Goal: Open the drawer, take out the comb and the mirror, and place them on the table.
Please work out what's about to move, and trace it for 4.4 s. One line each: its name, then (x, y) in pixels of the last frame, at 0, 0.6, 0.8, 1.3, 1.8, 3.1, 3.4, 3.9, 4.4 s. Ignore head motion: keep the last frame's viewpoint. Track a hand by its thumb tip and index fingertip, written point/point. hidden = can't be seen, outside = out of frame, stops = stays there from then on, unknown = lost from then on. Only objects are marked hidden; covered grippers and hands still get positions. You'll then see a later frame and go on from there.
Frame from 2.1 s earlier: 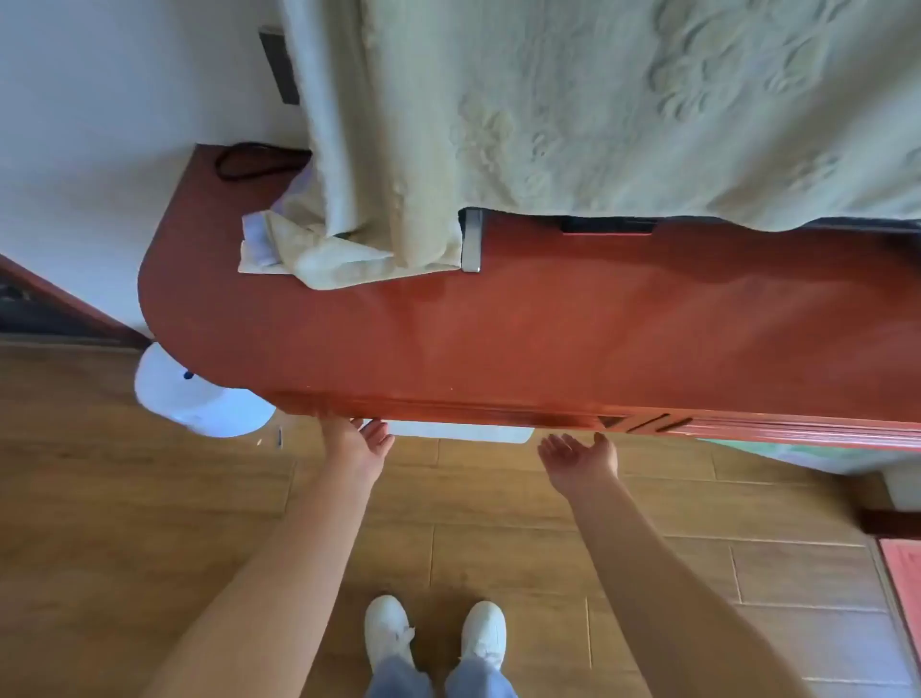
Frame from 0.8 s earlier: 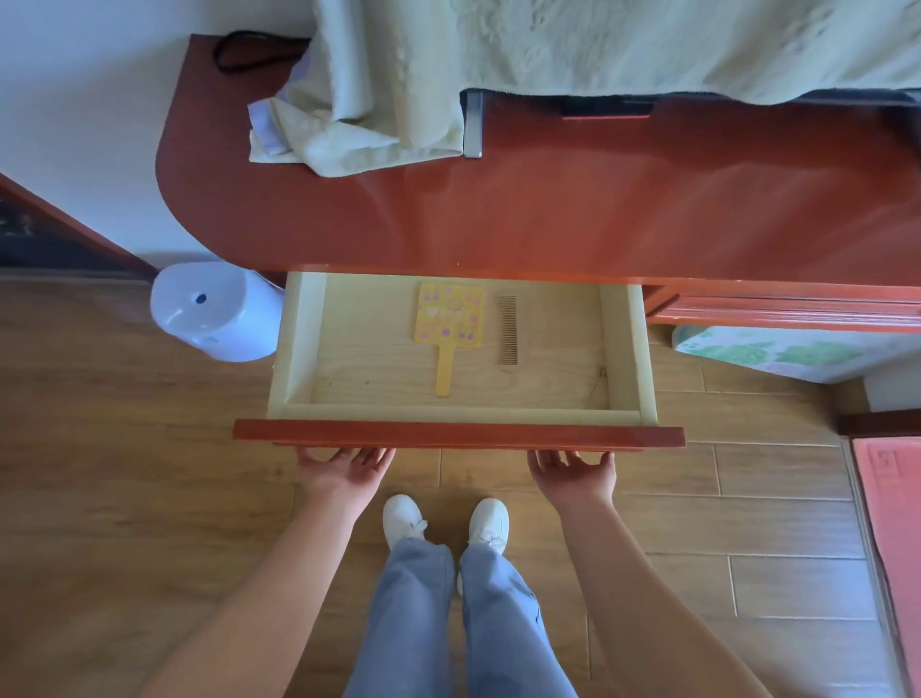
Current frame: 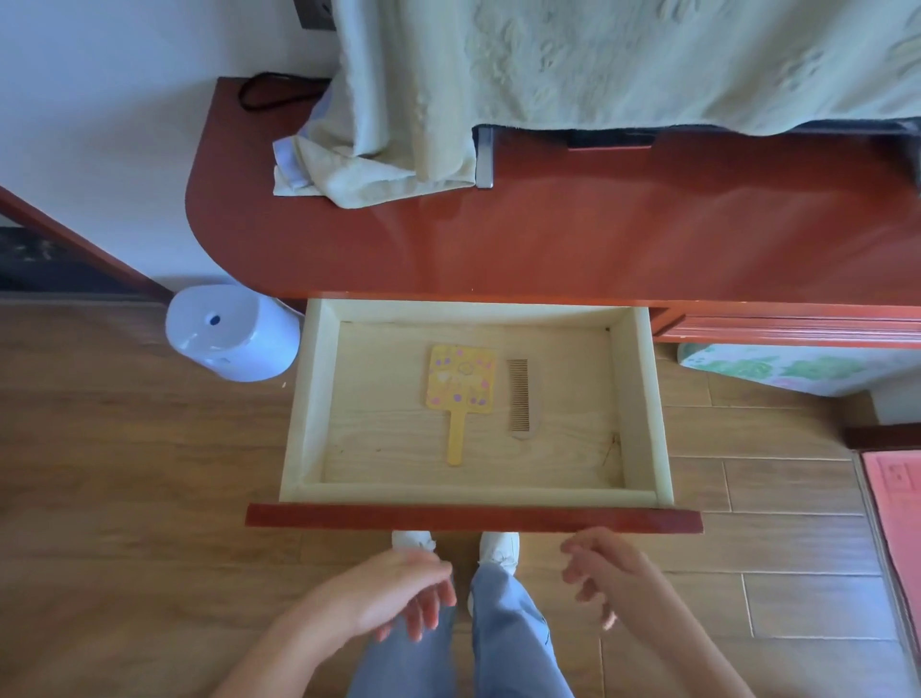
wooden drawer with red front: (472, 518) (472, 518) (472, 518) (472, 518) (472, 518) (468, 520) (470, 512) (471, 393) (469, 328)
yellow hand mirror: (459, 389) (462, 383) (460, 384) (481, 372) (486, 264) (512, 231) stops
cream comb: (524, 396) (527, 384) (527, 384) (530, 390) (568, 255) (581, 233) stops
left hand: (442, 567)/(448, 608) (466, 425)/(437, 410) (457, 427)/(439, 423) (473, 422)/(471, 412) (488, 326)/(480, 317) (459, 524)/(425, 436) (448, 521)/(404, 438) (450, 401)/(406, 311) (455, 317)/(407, 250)
right hand: (565, 551)/(559, 555) (514, 408)/(552, 405) (515, 413)/(552, 408) (529, 417)/(533, 408) (569, 304)/(573, 286) (558, 520)/(584, 460) (552, 510)/(590, 455) (542, 401)/(607, 329) (589, 324)/(592, 279)

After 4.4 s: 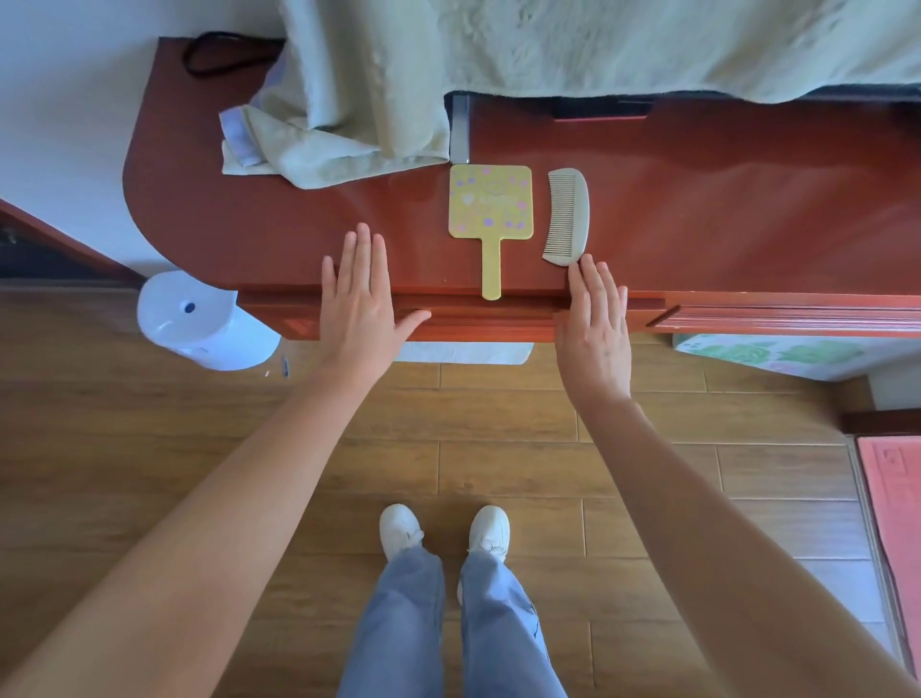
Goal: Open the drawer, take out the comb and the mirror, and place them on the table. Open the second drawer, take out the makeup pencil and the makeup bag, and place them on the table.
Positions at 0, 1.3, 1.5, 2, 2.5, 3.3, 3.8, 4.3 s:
wooden drawer with red front: (449, 319) (412, 318) stops
wooden drawer with red front: (792, 318) (792, 318) (792, 318) (792, 318) (792, 318) (790, 328) (805, 454) (824, 511)
left hand: (428, 310)/(373, 236) outside/(914, 310) outside outside (744, 344)/(723, 355) (712, 334)/(704, 337) (710, 464)/(715, 451) (727, 524)/(726, 516)
right hand: (575, 317)/(579, 268) outside outside outside (917, 339)/(868, 352) (862, 343)/(838, 331) (881, 472)/(868, 452) (895, 525)/(890, 511)

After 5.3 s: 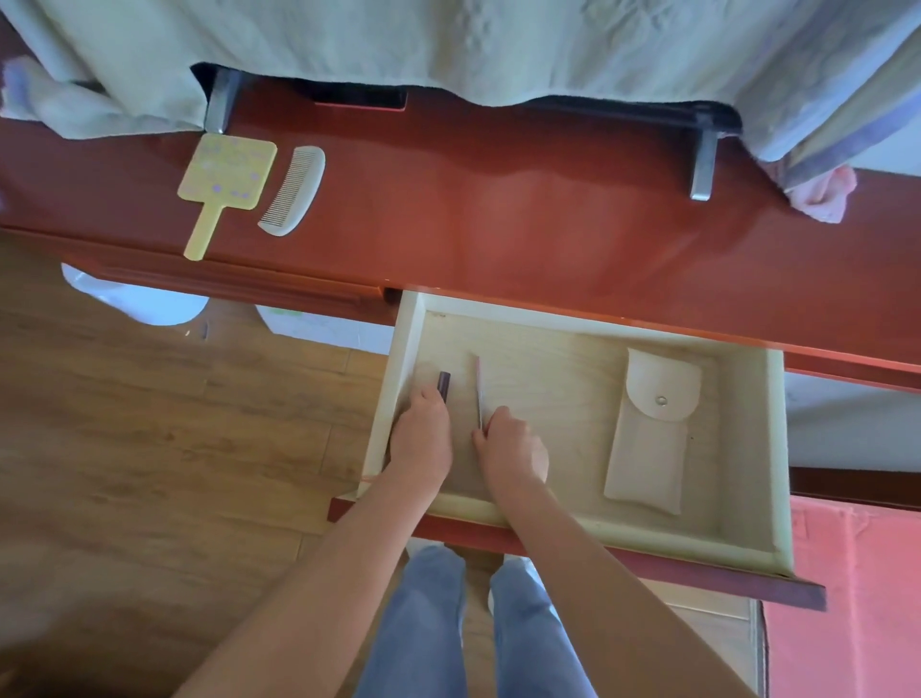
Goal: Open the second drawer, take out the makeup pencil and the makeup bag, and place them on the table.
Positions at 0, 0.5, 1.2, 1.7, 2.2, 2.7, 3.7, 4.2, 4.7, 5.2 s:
wooden drawer with red front: (576, 554) (576, 554) (576, 554) (576, 554) (576, 554) (576, 554) (576, 554) (561, 545) (580, 400) (589, 345)
dark makeup pencil: (440, 396) (487, 348) (481, 205) (485, 218) stops
thin silver-pink makeup pencil: (479, 400) (563, 385) (571, 244) stops
cream makeup pouch with snap: (652, 430) (652, 430) (652, 430) (652, 430) (662, 437) (745, 377) (749, 230) stops
left hand: (432, 417)/(433, 404) (493, 362)/(484, 350) (495, 214)/(466, 207) (607, 395)/(593, 378) (621, 442)/(622, 431) (665, 397)/(677, 375) (597, 435)/(573, 399) (534, 553)/(508, 458) (554, 403)/(512, 303) (558, 334)/(520, 253)
right hand: (482, 427)/(494, 431) (553, 403)/(560, 409) (571, 246)/(582, 256) (688, 433)/(688, 431) (682, 453)/(689, 451) (738, 405)/(756, 397) (719, 489)/(722, 452) (642, 562)/(688, 493) (641, 417)/(731, 346) (648, 348)/(736, 294)

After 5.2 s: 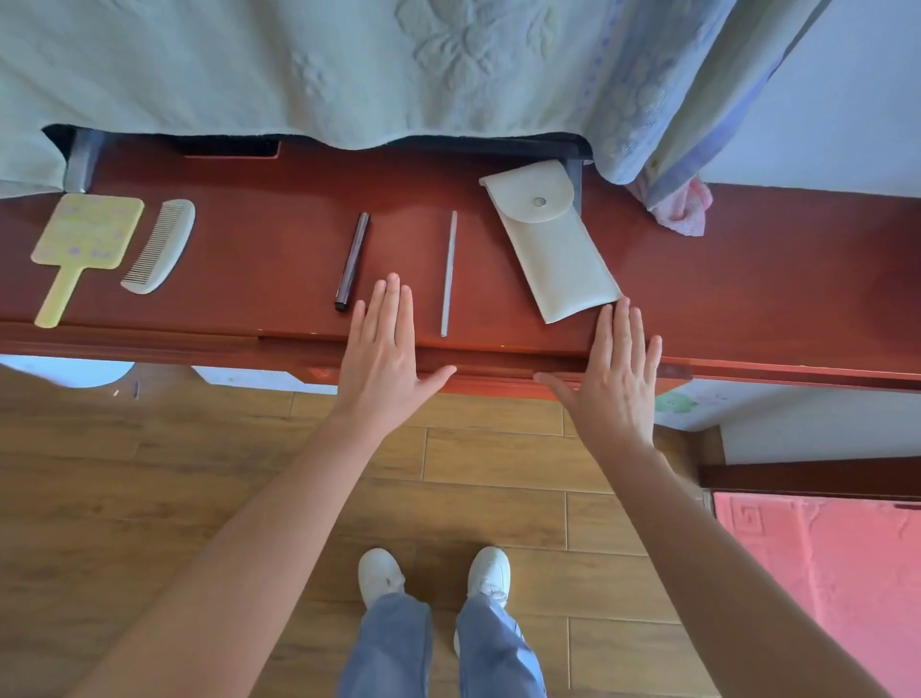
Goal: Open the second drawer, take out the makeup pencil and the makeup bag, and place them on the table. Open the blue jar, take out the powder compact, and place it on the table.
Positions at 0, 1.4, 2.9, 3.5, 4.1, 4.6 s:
left hand: (450, 367)/(400, 289) outside outside outside outside outside
right hand: (540, 371)/(615, 311) outside outside outside outside outside

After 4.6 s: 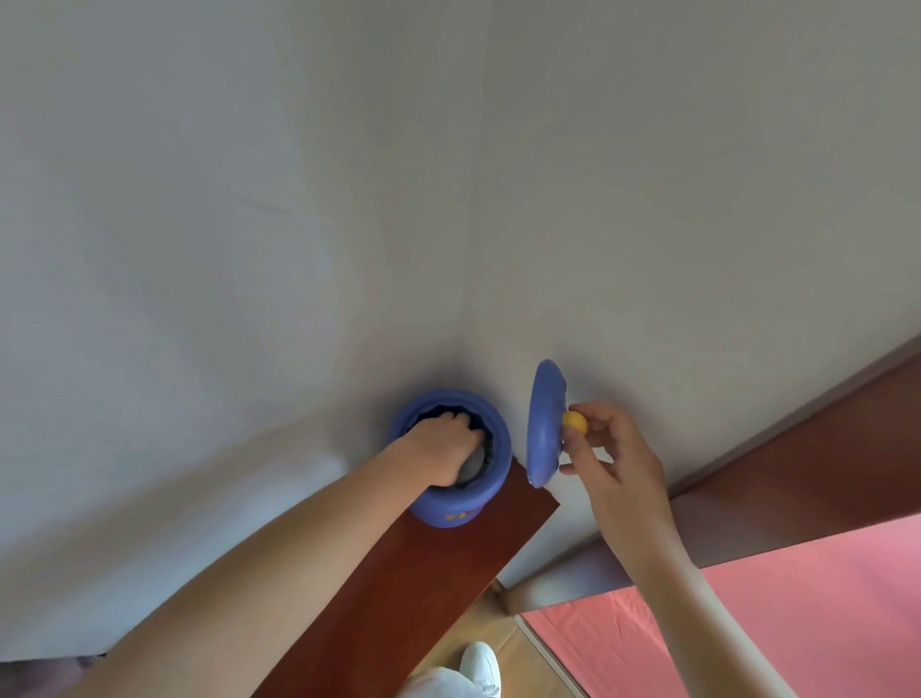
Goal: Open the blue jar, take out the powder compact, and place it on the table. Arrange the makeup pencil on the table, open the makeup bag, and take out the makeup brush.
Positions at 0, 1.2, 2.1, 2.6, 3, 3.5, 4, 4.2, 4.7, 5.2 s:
blue jar lid with yellow knob: (547, 423) (442, 444) (434, 466) hidden hidden hidden hidden hidden hidden hidden
round white powder compact: (469, 461) (328, 596) (304, 607) stops
left hand: (465, 458)/(479, 432) (341, 620)/(330, 545) (110, 697)/(41, 685) outside unknown
right hand: (569, 421)/(566, 419) (455, 439)/(454, 427) (119, 691)/(117, 583) outside unknown

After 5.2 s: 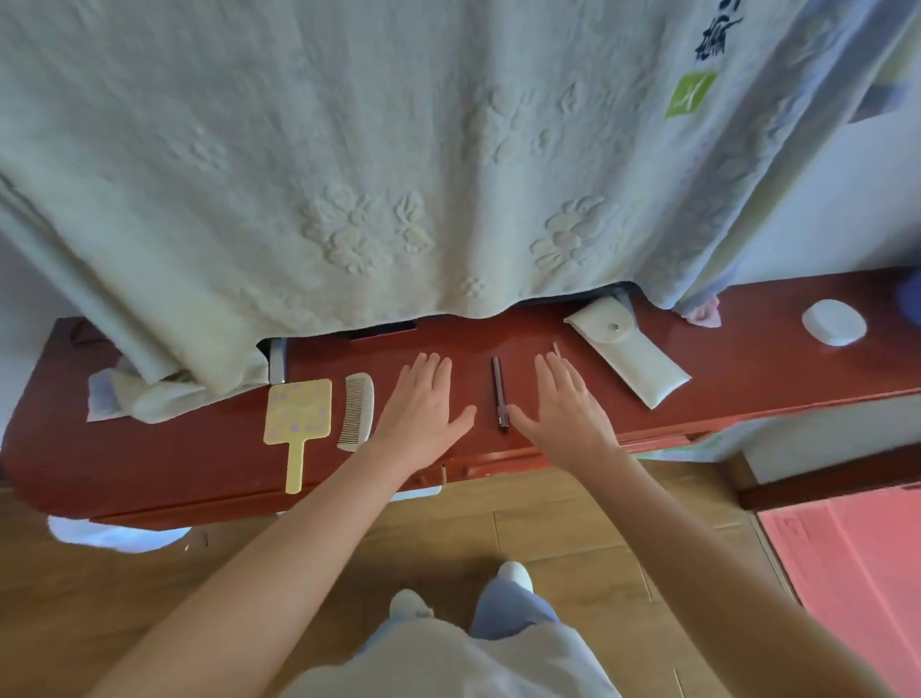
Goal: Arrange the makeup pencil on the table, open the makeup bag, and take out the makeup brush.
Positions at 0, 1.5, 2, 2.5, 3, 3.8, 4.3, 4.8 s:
dark makeup pencil: (499, 393) (477, 364) (489, 375) (466, 368) (502, 337) stops
thin silver-pink makeup pencil: (557, 350) (557, 350) (557, 350) (557, 350) (564, 377) (566, 389) (540, 410) (534, 396)
short dark pencil cap: hidden hidden (433, 378) (434, 394) stops
thin silver-pink pencil cap: hidden hidden hidden hidden hidden hidden (506, 276) (502, 383)
left hand: (472, 399)/(446, 351) (467, 345)/(485, 359) (436, 374)/(433, 379) (446, 391)/(422, 388) (516, 360)/(511, 366) (567, 351)/(575, 365) (510, 276)/(528, 293) (507, 382)/(497, 372)
right hand: (508, 402)/(542, 351) (472, 383)/(472, 397) (484, 399)/(489, 405) (466, 400)/(479, 395) (551, 382)/(562, 380) (564, 396)/(563, 398) (541, 416)/(538, 429) (529, 390)/(533, 378)

